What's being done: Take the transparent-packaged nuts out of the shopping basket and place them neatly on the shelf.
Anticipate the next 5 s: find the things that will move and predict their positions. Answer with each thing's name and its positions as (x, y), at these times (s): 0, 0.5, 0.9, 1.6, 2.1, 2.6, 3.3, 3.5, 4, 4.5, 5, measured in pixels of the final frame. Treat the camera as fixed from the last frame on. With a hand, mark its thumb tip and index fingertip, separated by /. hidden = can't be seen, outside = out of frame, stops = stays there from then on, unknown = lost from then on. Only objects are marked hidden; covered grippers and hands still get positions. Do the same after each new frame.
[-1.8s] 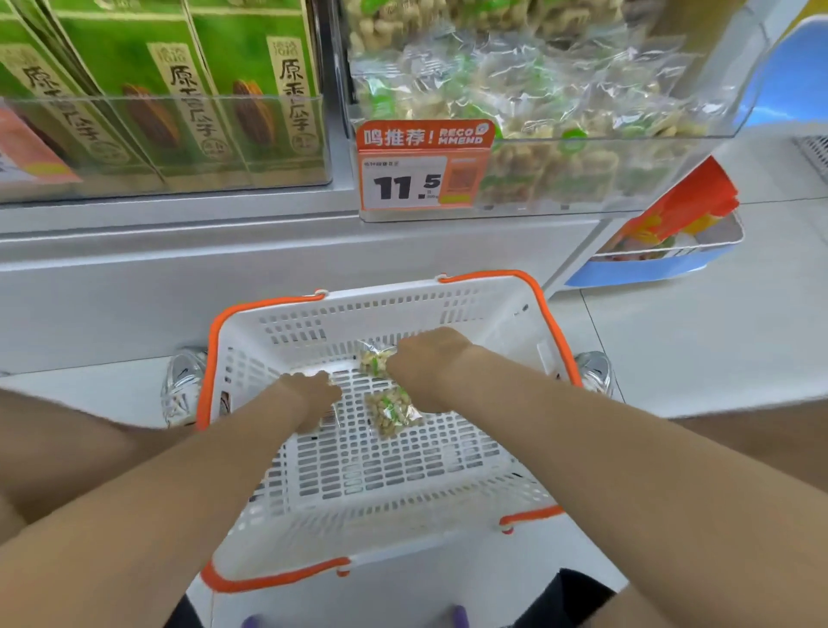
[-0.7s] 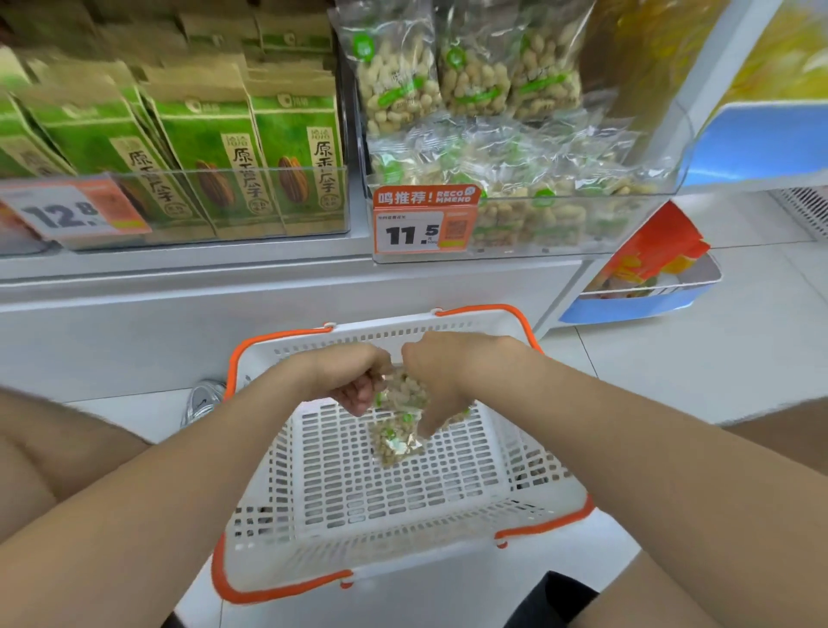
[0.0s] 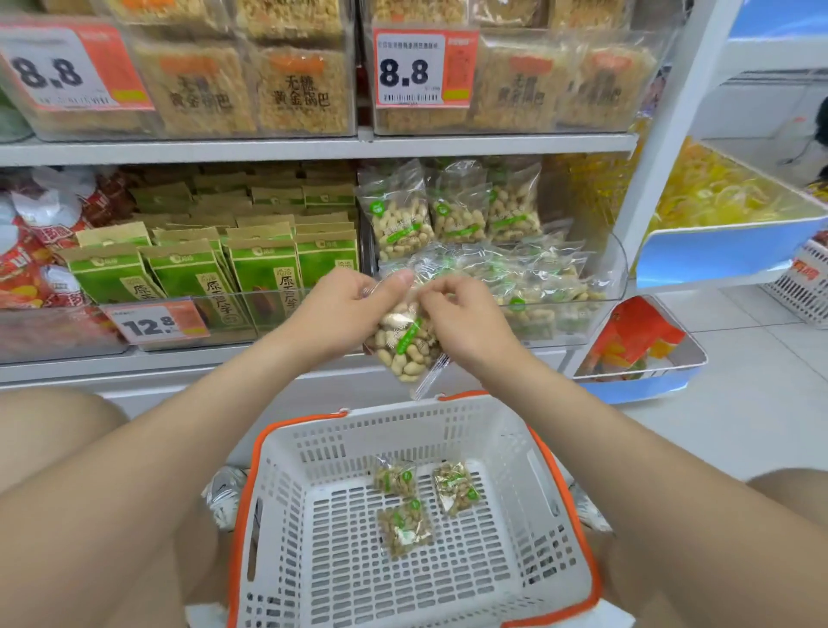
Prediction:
clear peanut packet with green label: (406, 341) (433, 230) (420, 225) (409, 241) (398, 237) stops
clear peanut packet with green label: (395, 478) (395, 478) (395, 478) (395, 478) (395, 478) (395, 478) (412, 482) (417, 476) (433, 425) (444, 294) (473, 218)
left hand: (411, 273)/(362, 321) (378, 189)/(382, 196) (380, 239)/(385, 193) (383, 240)/(396, 211) (434, 401)/(404, 403) (391, 491)/(402, 483) (395, 493)/(393, 491) (413, 489)/(414, 472) (446, 420)/(426, 375) (418, 225)/(421, 244) (418, 245)/(431, 234)
right hand: (427, 294)/(414, 305) (446, 216)/(464, 212) (438, 213)/(437, 200) (433, 248)/(434, 248) (464, 425)/(470, 430) (463, 452)/(453, 455) (446, 429)/(442, 432) (442, 427)/(426, 426) (449, 451)/(455, 414) (440, 292)/(459, 262) (488, 214)/(495, 195)

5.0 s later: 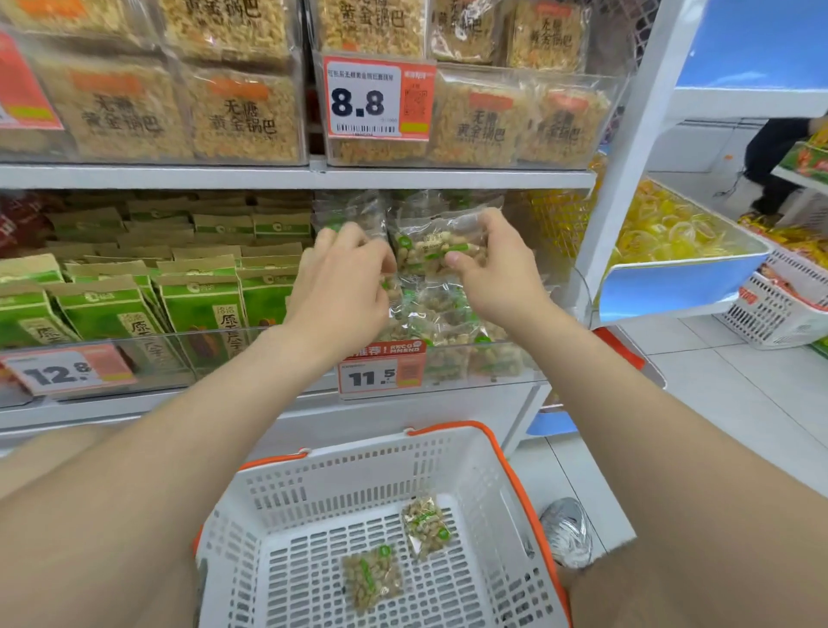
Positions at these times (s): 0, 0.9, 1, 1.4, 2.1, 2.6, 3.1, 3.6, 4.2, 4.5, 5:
clear peanut packet with green label: (371, 578) (371, 578) (371, 578) (371, 578) (381, 577) (367, 623) (420, 508) (436, 384) (493, 237) (483, 249) (488, 255)
left hand: (376, 282)/(391, 270) (396, 312)/(401, 298) (409, 336)/(403, 328) (394, 516)/(372, 512) (357, 588)/(394, 558) (344, 611)/(385, 569) (410, 519)/(419, 486) (416, 347)/(423, 322) (448, 274)/(436, 219) (455, 307)/(450, 298) (452, 315)/(446, 311)
right hand: (451, 249)/(458, 230) (436, 294)/(431, 283) (431, 328)/(420, 328) (461, 472)/(441, 468) (455, 506)/(448, 503) (454, 505)/(448, 505) (458, 479)/(453, 483) (435, 333)/(453, 354) (512, 228)/(522, 231) (496, 246)/(513, 243) (497, 252)/(512, 260)

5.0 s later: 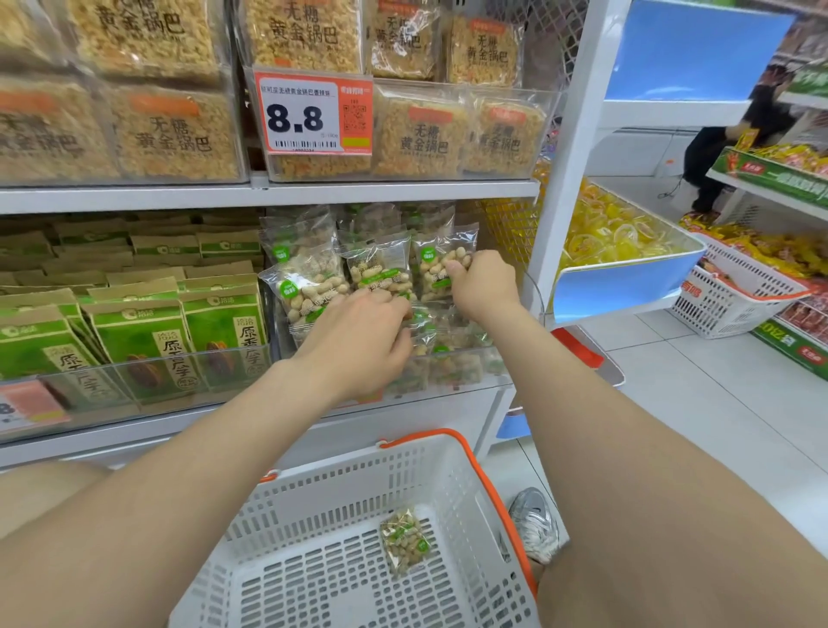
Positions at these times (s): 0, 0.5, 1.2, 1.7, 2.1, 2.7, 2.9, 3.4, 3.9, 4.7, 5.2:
clear peanut packet with green label: (444, 264) (435, 248) stops
clear peanut packet with green label: (405, 540) (405, 540) (411, 537) (411, 557) (388, 565) (379, 466) (378, 416) (393, 254) (390, 278) (379, 266) (374, 275)
left hand: (407, 327)/(402, 323) (427, 380)/(394, 402) (388, 555)/(382, 555) (378, 567)/(411, 527) (381, 574)/(378, 535) (367, 437)/(364, 433) (355, 390)/(362, 369) (365, 268)/(359, 250) (331, 304)/(347, 281) (333, 296)/(312, 226) (346, 271)/(327, 212)
right hand: (450, 261)/(467, 269) (439, 327)/(440, 325) (454, 502)/(440, 492) (454, 493)/(446, 487) (440, 483)/(432, 481) (392, 461)/(415, 459) (377, 419)/(397, 408) (383, 263)/(397, 260) (411, 274)/(424, 280) (388, 280)/(390, 238) (378, 264)/(390, 216)

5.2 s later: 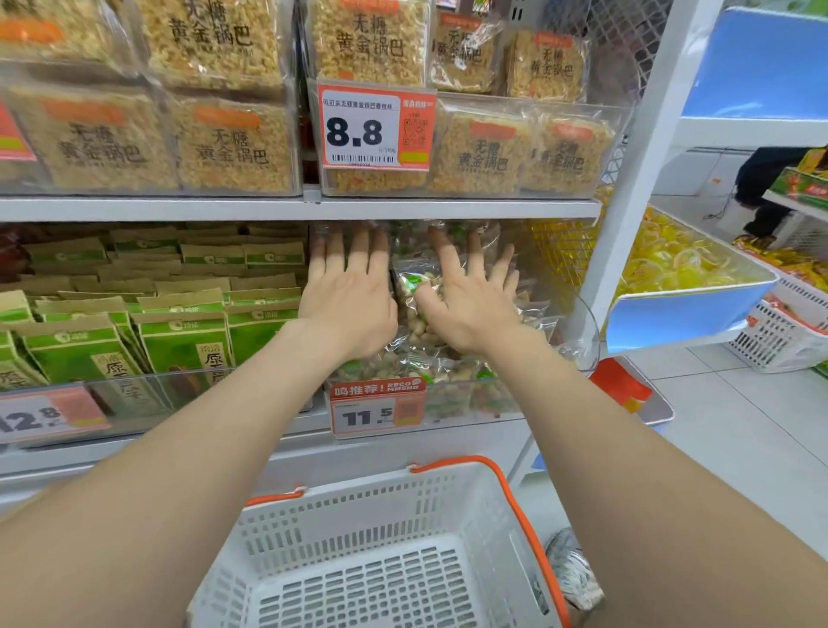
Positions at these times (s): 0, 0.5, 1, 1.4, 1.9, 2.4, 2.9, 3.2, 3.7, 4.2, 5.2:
clear plastic bin of peanut packets: (446, 375) (446, 375) (446, 375) (449, 375) (442, 362) (431, 352) (442, 348) stops
left hand: (390, 289)/(374, 227) (393, 340)/(403, 298) (420, 385)/(444, 347) (380, 400)/(396, 363) (357, 390)/(363, 367) (341, 365)/(358, 344) (246, 372)/(237, 319) (174, 332)/(84, 267) (133, 362)/(94, 318) (26, 366)/(8, 344) (121, 308)/(117, 271)
right hand: (424, 282)/(438, 233) (468, 302)/(511, 264) (488, 344)/(509, 308) (502, 357)/(566, 348) (474, 371)/(468, 362) (462, 351)/(468, 343) (333, 383)/(351, 399) (248, 362)/(237, 305) (201, 318)/(224, 277) (175, 326)/(198, 282) (175, 308)/(208, 280)

